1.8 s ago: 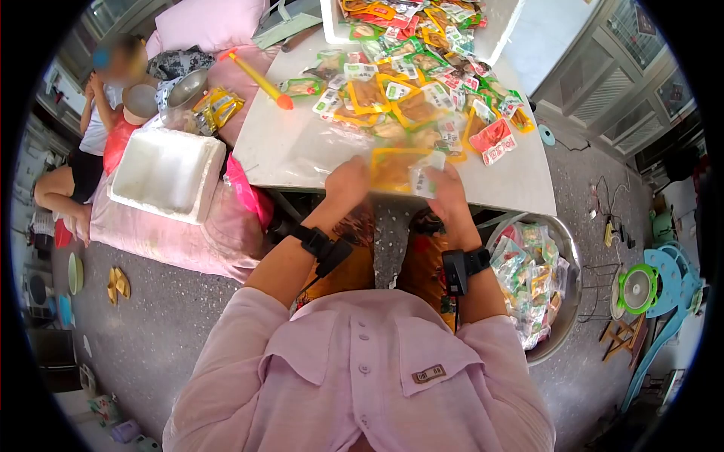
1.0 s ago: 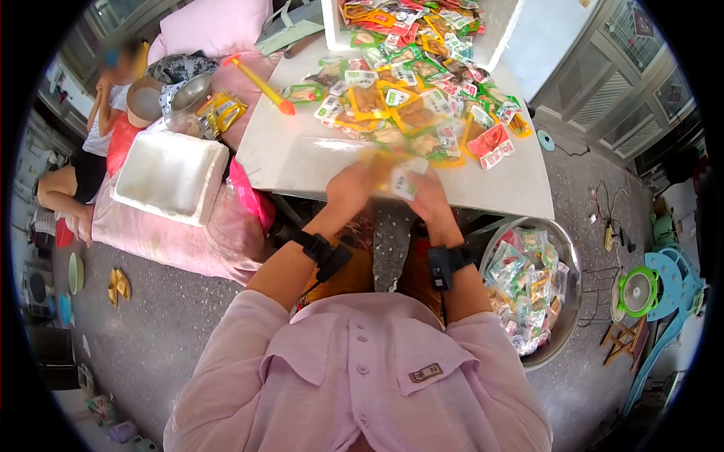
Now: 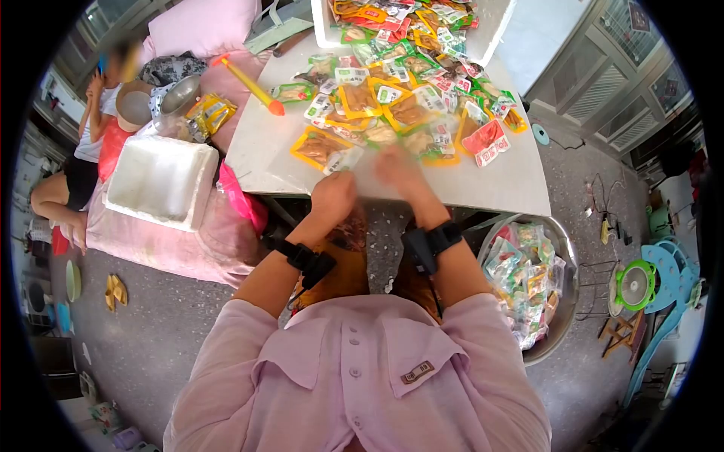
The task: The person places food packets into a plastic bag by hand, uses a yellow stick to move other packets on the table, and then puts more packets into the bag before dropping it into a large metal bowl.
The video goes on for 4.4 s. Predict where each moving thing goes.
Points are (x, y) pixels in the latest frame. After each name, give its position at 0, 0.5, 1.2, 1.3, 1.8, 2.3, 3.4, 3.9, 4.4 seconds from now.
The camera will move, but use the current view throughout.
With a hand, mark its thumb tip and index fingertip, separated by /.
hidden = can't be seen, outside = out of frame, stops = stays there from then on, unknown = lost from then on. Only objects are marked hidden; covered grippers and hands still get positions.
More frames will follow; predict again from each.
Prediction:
yellow food packet: (412, 108) (410, 108) (405, 105) (410, 106) (381, 205) (388, 194) (361, 179) (322, 174) (310, 172)
left hand: (352, 183)/(349, 182) (354, 186)/(350, 186) (353, 185)/(350, 186) (356, 184)/(353, 182) (363, 175)/(384, 174) (383, 189)/(386, 178) (358, 178)/(354, 176) (353, 186)/(349, 186) (354, 200)/(344, 186)
right hand: (380, 165)/(379, 168) (428, 109)/(442, 103) (428, 104)/(426, 92) (436, 109)/(433, 99) (414, 214)/(406, 207) (416, 199)/(410, 188) (375, 174)/(371, 165) (359, 180)/(353, 175) (447, 152)/(453, 147)

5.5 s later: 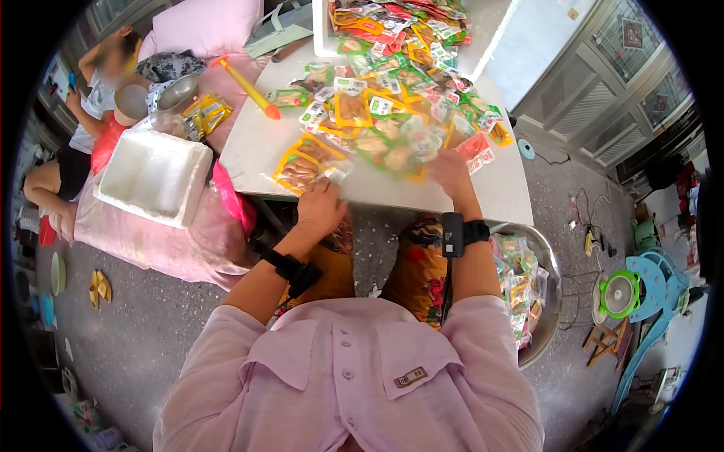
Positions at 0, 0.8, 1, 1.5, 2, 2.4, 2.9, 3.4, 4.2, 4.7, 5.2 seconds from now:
clear plastic bag: (310, 163) (310, 164) (310, 164) (306, 167) (306, 167) (306, 167) (308, 166) (309, 165) (312, 169) (321, 173) (346, 258)
yellow food packet: (428, 149) (452, 134) (439, 142) (365, 194) (357, 197) (387, 193) (389, 204) (360, 183) (319, 166) (318, 162) (377, 271)
left hand: (343, 203)/(335, 191) (343, 202)/(335, 188) (348, 197)/(340, 185) (358, 197)/(371, 189) (340, 196)/(351, 188) (347, 200)/(349, 193) (341, 194)/(336, 193) (346, 193)/(342, 189) (342, 201)/(341, 198) (329, 212)/(336, 199) (324, 224)/(331, 216)
right hand: (435, 161)/(435, 151) (463, 138)/(471, 131) (454, 148)/(459, 139) (373, 228)/(370, 222) (393, 228)/(387, 211) (401, 216)/(402, 202) (410, 208)/(405, 199) (374, 178)/(364, 172) (349, 177)/(348, 171) (373, 189)/(372, 184) (366, 239)/(370, 219)

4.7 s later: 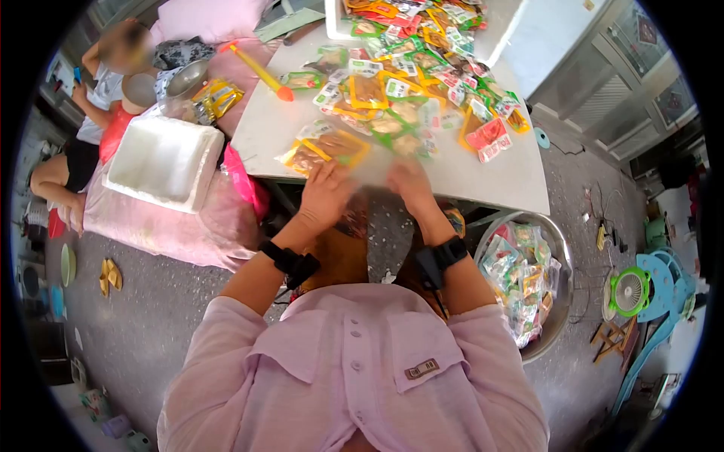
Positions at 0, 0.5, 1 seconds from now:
clear plastic bag: (336, 155) (364, 242) (520, 244)
yellow food packet: (334, 144) (372, 251) (499, 238)
left hand: (344, 195)/(352, 181) (341, 206)/(349, 198) (348, 210)/(354, 205)
right hand: (390, 172)/(388, 166) (385, 222)/(390, 202) (524, 250)/(526, 244)

